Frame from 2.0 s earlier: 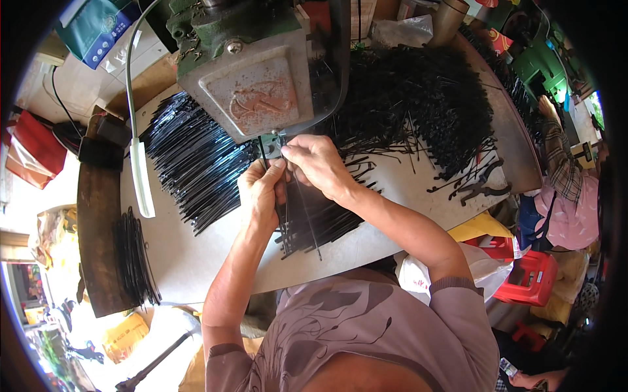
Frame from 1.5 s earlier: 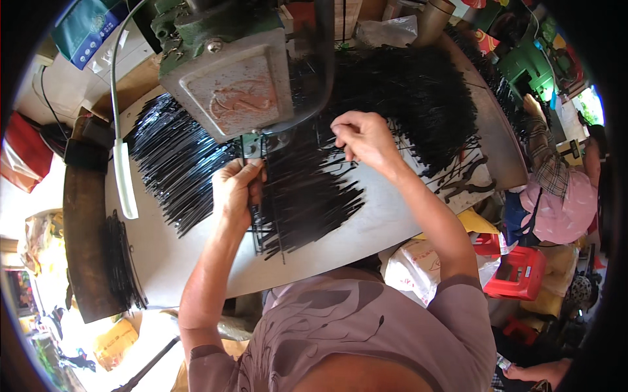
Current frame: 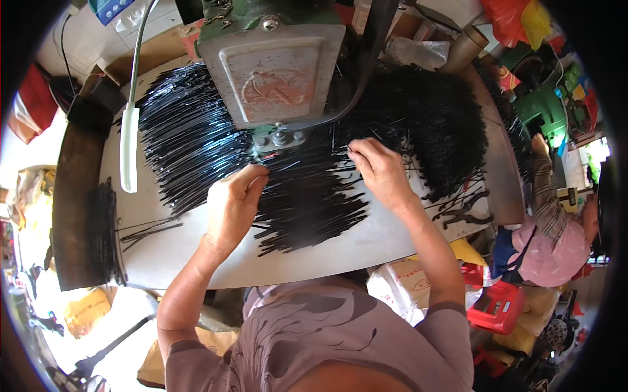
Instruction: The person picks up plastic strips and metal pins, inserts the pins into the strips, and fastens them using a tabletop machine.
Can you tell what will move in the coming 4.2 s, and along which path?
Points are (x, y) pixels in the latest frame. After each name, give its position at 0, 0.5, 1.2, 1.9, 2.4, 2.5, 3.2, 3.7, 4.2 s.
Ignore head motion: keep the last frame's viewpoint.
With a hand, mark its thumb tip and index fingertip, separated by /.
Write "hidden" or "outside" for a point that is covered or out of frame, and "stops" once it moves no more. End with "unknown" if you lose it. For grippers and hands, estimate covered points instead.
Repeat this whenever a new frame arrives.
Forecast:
short black strip: hidden (261, 148) hidden hidden hidden hidden (255, 195) (254, 183) (261, 145)
thin metal pin: (342, 150) (289, 137) (329, 137) (365, 5) hidden hidden hidden hidden hidden
thin metal pin: hidden hidden hidden hidden hidden hidden hidden (361, 140) (291, 139)
left hand: (263, 180)/(263, 176) (256, 160)/(258, 147) (230, 161)/(231, 157) (223, 185)/(223, 184) (236, 186)/(237, 185) (247, 183)/(249, 180) (252, 202)/(253, 197) (253, 189)/(253, 187) (256, 157)/(258, 146)
right hand: (353, 152)/(354, 148) (300, 148)/(300, 153) (336, 150)/(337, 154) (377, 13)/(377, 13) (385, 21)/(382, 17) (406, 29)/(403, 26) (370, 164)/(368, 159) (370, 141)/(369, 137) (300, 150)/(298, 153)

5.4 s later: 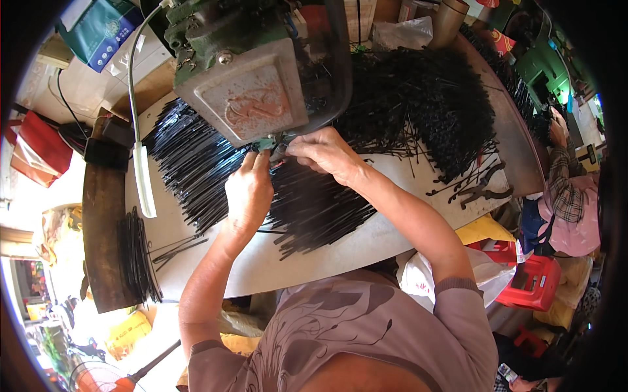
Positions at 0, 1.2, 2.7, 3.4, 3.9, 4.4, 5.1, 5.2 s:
short black strip: (272, 154) (345, 157) (325, 175) (327, 127) stops
long black strip: hidden hidden (241, 197) (254, 178) stops
left hand: (268, 162)/(269, 150) (189, 212)/(185, 202) (256, 177)/(257, 163) (262, 168)/(263, 154) (263, 169)/(264, 153) (264, 169)/(263, 154) (261, 170)/(262, 153) (258, 169)/(260, 152)
right hand: (291, 149)/(294, 158) (340, 132)/(336, 142) (313, 176)/(314, 179) (308, 128)/(306, 127) stops

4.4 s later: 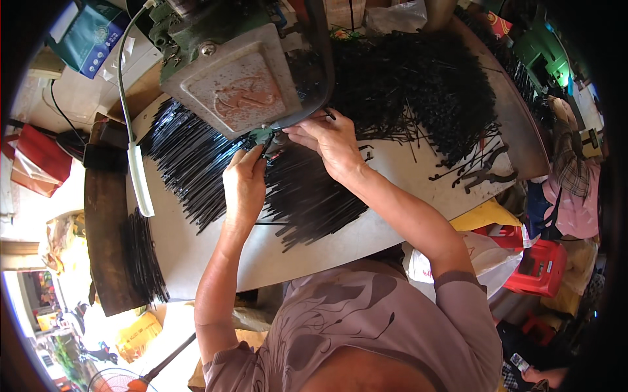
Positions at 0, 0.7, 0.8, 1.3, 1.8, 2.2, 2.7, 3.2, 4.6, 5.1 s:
short black strip: (324, 115) (324, 116) (325, 117) (288, 156) (314, 149) (316, 148) (302, 121) (298, 123) stops
long black strip: (252, 170) (252, 169) (251, 170) (269, 205) (284, 196) (285, 184) (260, 138) stops
left hand: (263, 161)/(261, 146) (260, 162)/(260, 145) (256, 161)/(258, 144) (272, 189)/(278, 197) (288, 188)/(294, 201) (290, 191)/(286, 191) (266, 151)/(276, 159) (251, 132)/(261, 137) unknown
right hand: (303, 117)/(300, 116) (303, 119)/(302, 117) (304, 119)/(302, 117) (284, 167)/(289, 171) (308, 154)/(302, 160) (311, 146)/(304, 152) (318, 110)/(308, 112) (311, 110)/(302, 111) (311, 111)/(301, 116) (311, 111)/(302, 117)

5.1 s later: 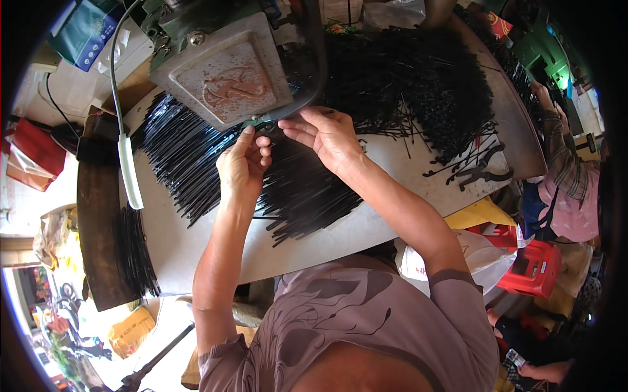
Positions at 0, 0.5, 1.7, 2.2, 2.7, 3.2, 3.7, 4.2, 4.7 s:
short black strip: (289, 117) hidden (238, 212) (254, 211) (262, 202) (262, 202) (263, 202) (262, 209) (275, 200)
long black strip: (250, 127) (263, 133) (237, 204) (244, 201) (252, 190) (253, 188) (254, 188) (249, 193) (261, 188)
thin black rod: hidden hidden hidden hidden (344, 173) (339, 174) (336, 176) (320, 188) (296, 190)
left hand: (247, 127)/(257, 134) (237, 133)/(245, 132) (241, 167)/(239, 161) (255, 164)/(257, 162) (265, 157)/(263, 138) (265, 157)/(264, 135) (265, 156)/(264, 136) (263, 156)/(263, 163) (269, 146)/(269, 153)
right hand: (305, 104)/(296, 110) (296, 111)/(291, 117) (386, 178)/(388, 169) (390, 161)/(387, 155) (285, 131)/(286, 134) (276, 128)/(284, 139) (276, 130)/(284, 140) (279, 133)/(282, 144) (272, 130)/(275, 144)

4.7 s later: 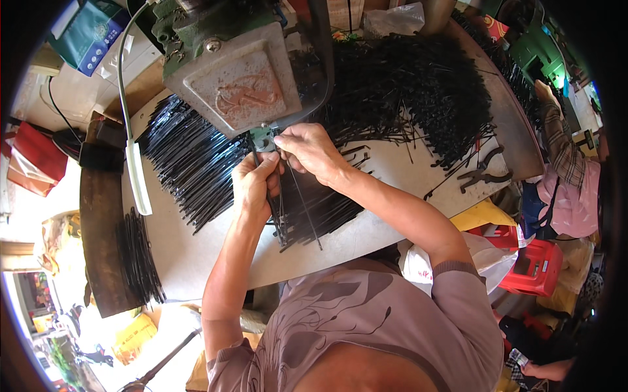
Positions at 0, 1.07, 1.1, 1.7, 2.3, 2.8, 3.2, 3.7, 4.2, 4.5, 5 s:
short black strip: (281, 206) (175, 249) stops
long black strip: (267, 194) (183, 237) stops
thin black rod: (300, 196) (170, 246) stops
short black strip: hidden hidden hidden (288, 157) (246, 174) (261, 146) (265, 145) (264, 144) (297, 155) (312, 148) (325, 127)
thin metal pin: hidden hidden hidden (347, 141) (290, 143) (280, 134) (282, 136) (279, 133) hidden hidden hidden
left hand: (274, 153)/(274, 160) (283, 177)/(282, 165) (285, 174)/(284, 162) (285, 165)/(285, 162) (247, 181)/(246, 173) (260, 160)/(260, 151) (261, 157)/(265, 146) (258, 154)/(264, 141) (296, 178)/(294, 171) (227, 181)/(227, 180) (227, 183)/(228, 179)
right hand: (277, 138)/(279, 151) (366, 140)/(361, 134) (368, 140)/(363, 134) (364, 142)/(361, 136) (301, 151)/(301, 151) (290, 140)/(291, 144) (289, 140)/(289, 141) (287, 137)/(289, 141) (284, 139)/(285, 145) (303, 130)/(301, 135) (316, 131)/(316, 135)

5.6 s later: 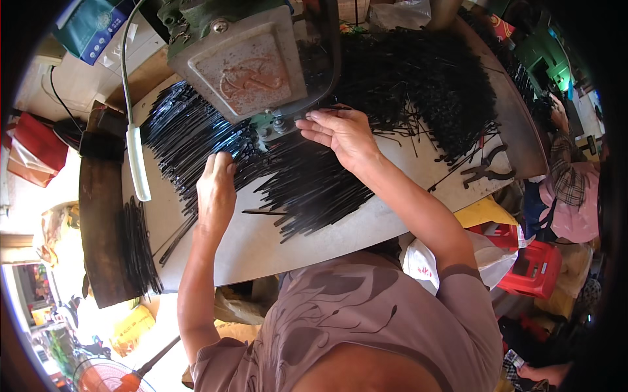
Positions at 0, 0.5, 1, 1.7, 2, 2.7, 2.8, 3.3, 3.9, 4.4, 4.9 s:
short black strip: (329, 111) (321, 107) (322, 106) (307, 132) (301, 145) (309, 111) (312, 108) (303, 112) stops
long black strip: (224, 169) (248, 157) (251, 156) (266, 184) (286, 189) (263, 130) (265, 126) (260, 122) stops
left hand: (232, 167)/(233, 163) (258, 144)/(259, 131) (260, 143)/(262, 131) (269, 175)/(272, 183) (295, 178)/(296, 187) (274, 157)/(284, 161) (270, 145)/(280, 151) (258, 121)/(265, 126) stops
right hand: (315, 113)/(313, 114) (308, 107)/(305, 108) (305, 108)/(303, 108) (291, 148)/(298, 151) (298, 142)/(299, 146) (321, 102)/(315, 103) (323, 101)/(315, 102) (311, 100)/(302, 100) (310, 97)/(302, 100) (311, 98)/(302, 102) (310, 99)/(303, 105)

